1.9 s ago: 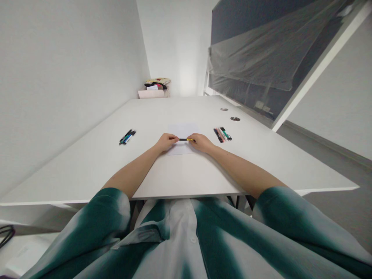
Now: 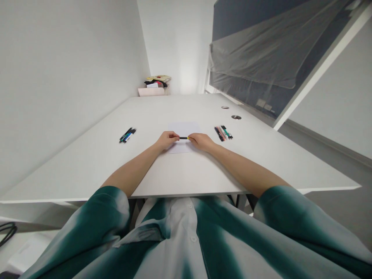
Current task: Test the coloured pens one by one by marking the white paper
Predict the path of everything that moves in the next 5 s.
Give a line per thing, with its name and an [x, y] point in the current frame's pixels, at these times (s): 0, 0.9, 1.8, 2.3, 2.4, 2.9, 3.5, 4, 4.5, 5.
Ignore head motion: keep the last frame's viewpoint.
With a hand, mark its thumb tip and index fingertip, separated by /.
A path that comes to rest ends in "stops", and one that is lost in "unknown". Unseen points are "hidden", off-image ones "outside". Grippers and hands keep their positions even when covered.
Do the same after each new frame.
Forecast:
yellow pen with black grip: [188, 138] [188, 139] [188, 138] [188, 137] [188, 138] [188, 139] [189, 138] [188, 134] [190, 130] [190, 130]
right hand: [189, 139]/[187, 140] [189, 141]/[187, 139] [190, 140]/[188, 138] [189, 138]/[188, 140] [188, 139]/[187, 139] [190, 140]/[188, 140] [190, 139]/[188, 139] [192, 133]/[194, 132] [202, 119]/[192, 126] [203, 120]/[192, 126]

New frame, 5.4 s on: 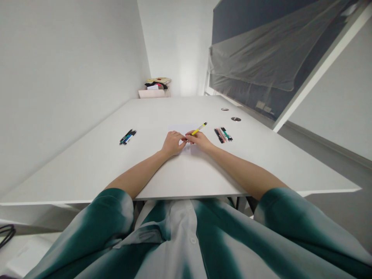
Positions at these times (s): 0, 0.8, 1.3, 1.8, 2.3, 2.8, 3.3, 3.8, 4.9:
yellow pen with black grip: [196, 131] [203, 131] [204, 130] [198, 132] [190, 134] [190, 135] [190, 135] [188, 137] [206, 132]
left hand: [186, 142]/[185, 142] [178, 144]/[176, 140] [178, 144]/[176, 140] [186, 142]/[186, 140] [179, 140]/[179, 141] [178, 140]/[180, 141] [179, 140]/[180, 141] [176, 139]/[177, 140] [176, 141]/[176, 131]
right hand: [184, 133]/[185, 137] [197, 138]/[196, 139] [198, 138]/[198, 138] [187, 139]/[188, 138] [195, 129]/[194, 131] [201, 129]/[194, 131] [201, 129]/[193, 131] [195, 134]/[192, 136] [206, 135]/[207, 133]

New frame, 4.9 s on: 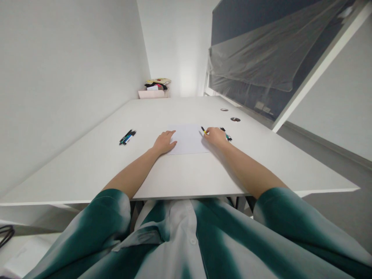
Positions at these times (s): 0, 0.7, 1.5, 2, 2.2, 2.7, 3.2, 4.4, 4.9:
yellow pen with black grip: [205, 133] [215, 135] stops
white pen with black ends: [129, 139] [129, 139] [129, 139] [129, 139] [129, 139] [129, 139] [129, 139] [150, 140] [181, 132]
left hand: [175, 142]/[175, 132] [174, 142]/[174, 133] [174, 143]/[173, 140] [173, 143]/[173, 140] [173, 143]/[173, 140] [171, 139]/[170, 135] [148, 137]/[139, 135] [149, 133]/[152, 136] [176, 130]/[173, 130]
right hand: [205, 135]/[206, 134] [216, 136]/[216, 135] [194, 141]/[193, 139] [194, 142]/[194, 139] [194, 142]/[195, 139] [196, 138]/[195, 137] [196, 137]/[195, 138] [196, 137]/[194, 139] [187, 139]/[184, 137]

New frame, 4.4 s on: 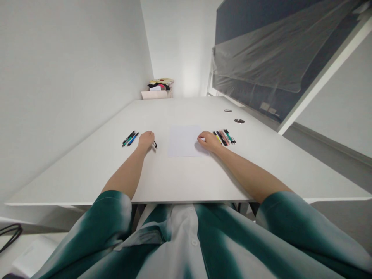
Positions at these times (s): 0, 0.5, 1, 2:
white pen with black ends: [152, 142] [183, 136] [186, 136] [186, 137]
left hand: [152, 135]/[154, 137] [178, 132]/[176, 131] [178, 138]/[175, 137] [176, 140]/[173, 138]
right hand: [198, 139]/[197, 140] [189, 141]/[186, 139] [196, 139]/[194, 138] [196, 138]/[198, 137]

